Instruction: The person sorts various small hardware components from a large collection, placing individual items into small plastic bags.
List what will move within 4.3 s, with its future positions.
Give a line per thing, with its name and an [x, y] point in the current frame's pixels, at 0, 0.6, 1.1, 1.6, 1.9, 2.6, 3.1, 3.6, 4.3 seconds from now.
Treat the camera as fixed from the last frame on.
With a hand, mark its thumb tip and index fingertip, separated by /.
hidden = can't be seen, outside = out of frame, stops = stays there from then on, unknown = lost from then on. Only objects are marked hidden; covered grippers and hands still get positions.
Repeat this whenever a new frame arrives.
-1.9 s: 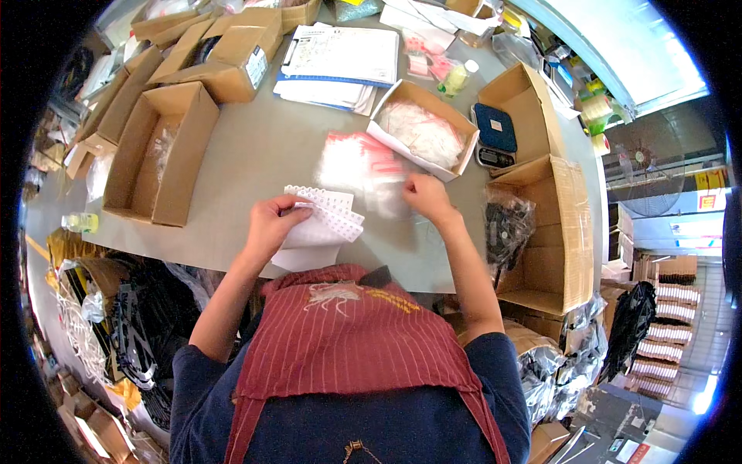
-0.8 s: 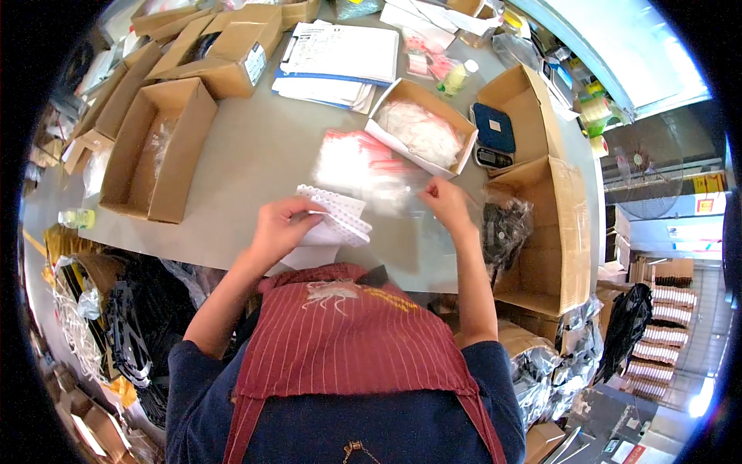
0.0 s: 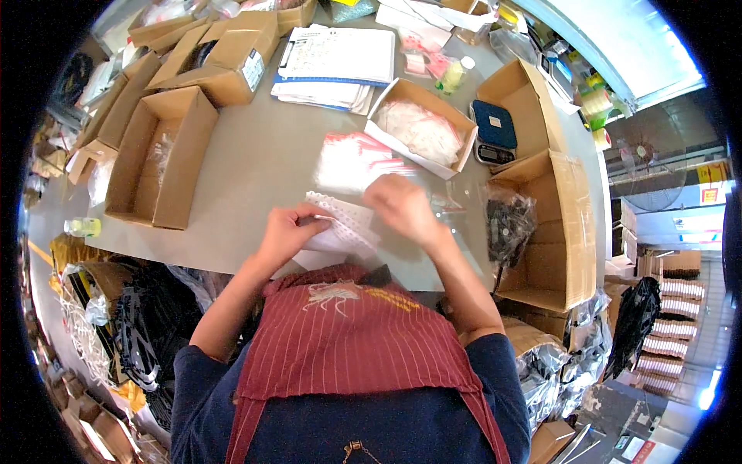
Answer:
white sheets of dot stickers: [339, 226] [321, 221] [327, 219] [338, 223] [350, 229] [338, 225] [329, 220] [326, 220] [331, 224]
left hand: [325, 227]/[329, 220] [303, 217]/[306, 208] [310, 216]/[313, 207] [326, 223]/[329, 214] [339, 229]/[342, 222] [325, 223]/[328, 216] [313, 215]/[316, 206] [308, 217]/[311, 208] [315, 220]/[317, 211]
right hand: [372, 202]/[372, 196] [415, 193]/[419, 189] [419, 188]/[419, 182] [419, 194]/[427, 190] [382, 197]/[388, 191] [414, 190]/[414, 186] [417, 186]/[418, 184] [418, 193]/[420, 188] [436, 200]/[447, 206]

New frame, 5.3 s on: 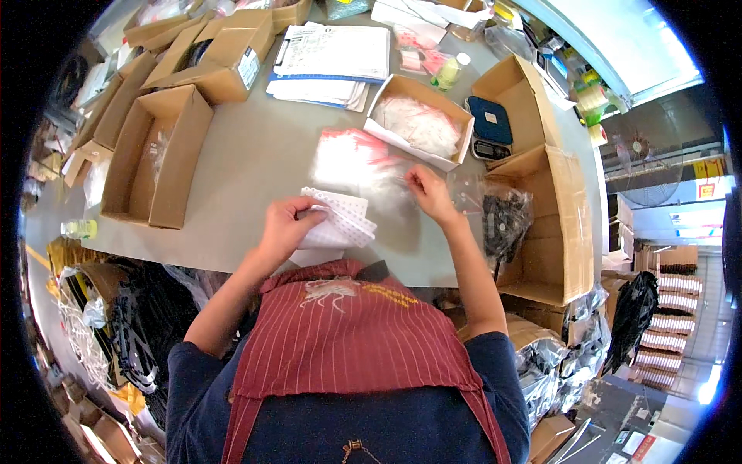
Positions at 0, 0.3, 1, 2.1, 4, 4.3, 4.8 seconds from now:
white sheets of dot stickers: [336, 220] [339, 223] [359, 230] [351, 232] [338, 221] stops
left hand: [322, 216]/[325, 208] [325, 220]/[327, 211] [345, 233]/[350, 224] [338, 229]/[340, 221] [324, 217]/[326, 210] stops
right hand: [409, 185]/[413, 180] [436, 198]/[423, 173] [412, 215]/[414, 210] [417, 191]/[418, 197] [445, 211]/[468, 199] [442, 231]/[462, 223] [474, 191]/[482, 180]

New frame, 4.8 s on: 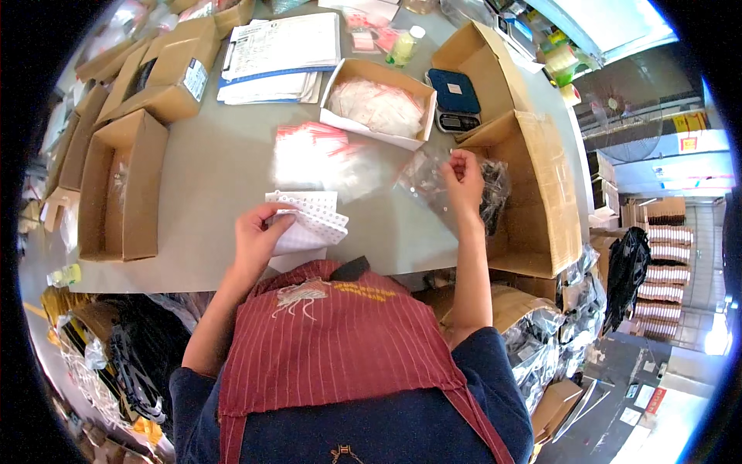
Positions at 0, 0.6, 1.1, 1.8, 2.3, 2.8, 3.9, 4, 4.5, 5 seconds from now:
white sheets of dot stickers: [307, 223] [310, 221] [316, 222] [337, 233] [325, 228] [313, 221] [302, 220] stops
left hand: [291, 220]/[294, 211] [292, 219]/[294, 210] [298, 222]/[302, 213] [328, 234]/[331, 228] [312, 227]/[314, 216] [298, 221]/[300, 211] [285, 218]/[287, 208] [286, 219]/[288, 209] [287, 217]/[289, 209] [283, 212]/[285, 208]
right hand: [443, 167]/[451, 155] [429, 180]/[433, 177] [427, 174]/[432, 169] [330, 201]/[329, 195] [367, 171]/[370, 168] [369, 171]/[372, 169] [378, 169]/[384, 156] [380, 173]/[378, 161] [376, 207]/[366, 187] [364, 216]/[362, 202]

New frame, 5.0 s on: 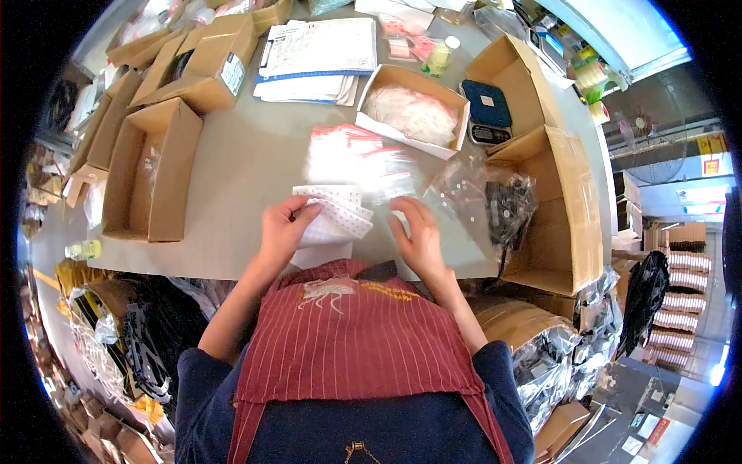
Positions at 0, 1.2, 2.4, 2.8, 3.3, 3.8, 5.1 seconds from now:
white sheets of dot stickers: [333, 216] [329, 217] [326, 215] [323, 214] [327, 218] [333, 226] [356, 244]
bunch of clear zip bags with stickers: [456, 189] [462, 182] [430, 219] [422, 224] [434, 223] [433, 216] [433, 207]
left hand: [316, 209]/[318, 205] [312, 208]/[314, 205] [307, 205]/[310, 205] [303, 206]/[307, 203] [307, 203]/[310, 200] [313, 216]/[317, 211] [340, 233]/[341, 229]
right hand: [395, 220]/[395, 206] [474, 182]/[478, 176] [407, 242]/[432, 206] [439, 254]/[453, 220] [468, 229]/[477, 215] [465, 226]/[464, 203] [418, 214]/[424, 210]

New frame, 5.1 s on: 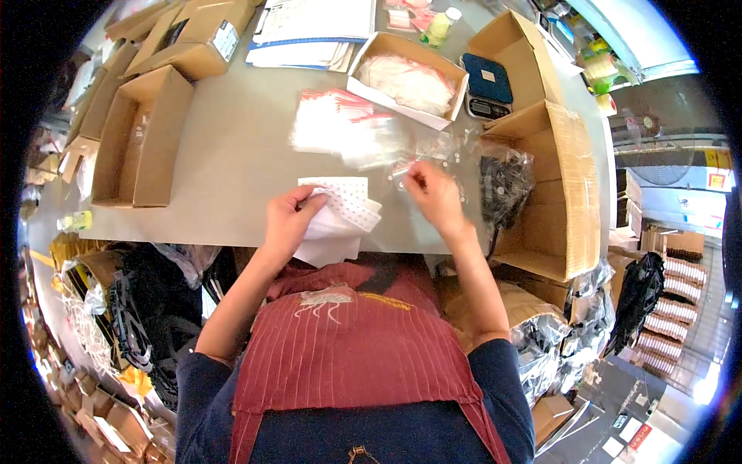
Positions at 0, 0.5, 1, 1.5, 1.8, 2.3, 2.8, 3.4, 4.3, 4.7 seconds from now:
white sheets of dot stickers: [339, 210] [339, 216] [328, 219] stops
bunch of clear zip bags with stickers: [423, 176] [427, 186] [427, 186] [427, 186] [418, 184] [415, 182] [416, 185] [428, 192] [425, 193] [422, 191]
right hand: [406, 183]/[413, 179] [369, 205]/[370, 200] [461, 200]/[462, 196] [465, 209]/[469, 207] [438, 196]/[440, 192] [420, 195]/[429, 189] [423, 186]/[430, 183] [471, 215]/[476, 211] [427, 221]/[428, 205] [409, 216]/[418, 214]

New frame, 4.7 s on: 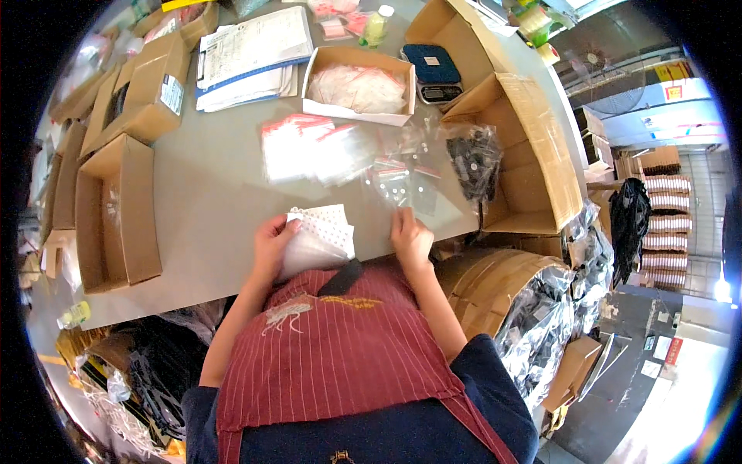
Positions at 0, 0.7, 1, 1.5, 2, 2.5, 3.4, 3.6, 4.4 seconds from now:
white sheets of dot stickers: [317, 239] [301, 233] [287, 232] [303, 237] [325, 239] [320, 239] [320, 229] stops
bunch of clear zip bags with stickers: [398, 188] [368, 96] [358, 89] hidden hidden hidden hidden hidden hidden
left hand: [297, 223]/[301, 220] [278, 219]/[284, 218] [264, 218]/[267, 221] [293, 217]/[295, 217] [307, 210]/[311, 216] [291, 213]/[295, 213] [292, 204]/[300, 202] stops
right hand: [393, 215]/[401, 211] [379, 95]/[383, 94] [346, 108]/[357, 92] [316, 212]/[316, 207] [393, 191]/[387, 183] [429, 189]/[431, 186] [405, 200]/[407, 194] [393, 194]/[392, 187] [372, 206]/[373, 199]

